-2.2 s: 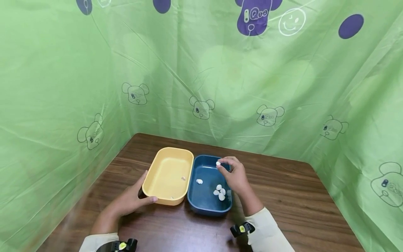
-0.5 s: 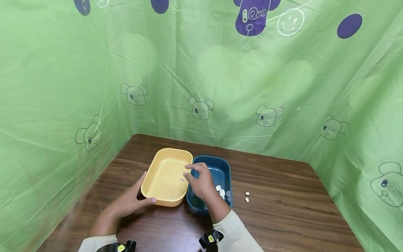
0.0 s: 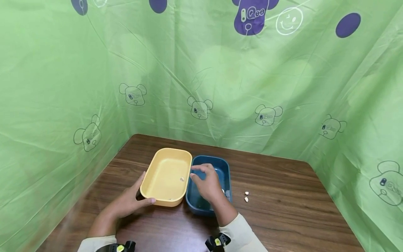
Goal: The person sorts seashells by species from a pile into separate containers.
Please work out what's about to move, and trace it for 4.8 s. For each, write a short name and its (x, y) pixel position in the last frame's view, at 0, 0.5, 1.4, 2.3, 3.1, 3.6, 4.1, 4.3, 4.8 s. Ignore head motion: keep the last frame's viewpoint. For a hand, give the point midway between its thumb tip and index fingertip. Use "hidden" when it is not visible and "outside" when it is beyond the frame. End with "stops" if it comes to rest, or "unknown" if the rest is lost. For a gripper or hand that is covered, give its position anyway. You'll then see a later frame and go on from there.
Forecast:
right hand: (189, 173) (206, 172) (237, 175) (248, 184) (248, 194) stops

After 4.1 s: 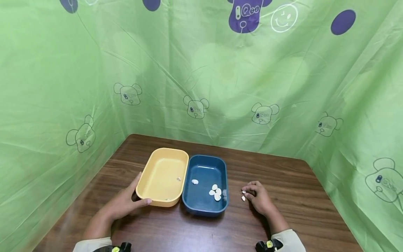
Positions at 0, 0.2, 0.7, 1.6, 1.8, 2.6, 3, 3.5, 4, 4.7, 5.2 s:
small white seashell: (244, 192) (244, 192) (245, 192) (247, 186) (246, 185) (233, 173) (217, 171) (199, 172) (184, 174) hidden hidden
right hand: (243, 195) (244, 195) (245, 195) (247, 190) (246, 187) (232, 175) (216, 173) (197, 175) (182, 177) (174, 177) (176, 177)

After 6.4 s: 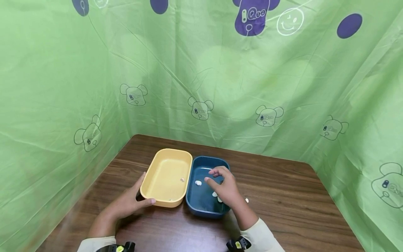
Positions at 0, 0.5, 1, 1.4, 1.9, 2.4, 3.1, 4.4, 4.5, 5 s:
small white seashell: (247, 200) (247, 200) (247, 200) (247, 200) (247, 200) (247, 200) (247, 200) (247, 198) (247, 197) (246, 190)
right hand: (206, 178) (219, 179) (234, 187) (244, 189) (248, 192) (245, 200) (245, 204) (246, 201) (246, 200) (245, 193)

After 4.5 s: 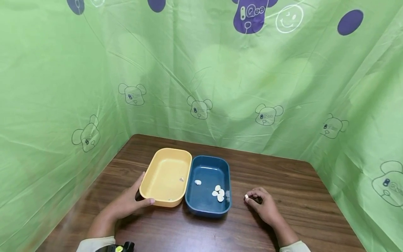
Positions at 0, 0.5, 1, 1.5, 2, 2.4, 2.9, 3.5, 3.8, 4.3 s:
small white seashell: (246, 197) (245, 189) (241, 182) (227, 175) (211, 171) (199, 172) (186, 173) (178, 175) (179, 194) (179, 194)
right hand: (245, 199) (245, 193) (239, 184) (226, 177) (209, 173) (197, 174) (183, 177) (175, 178) (177, 177) (181, 178)

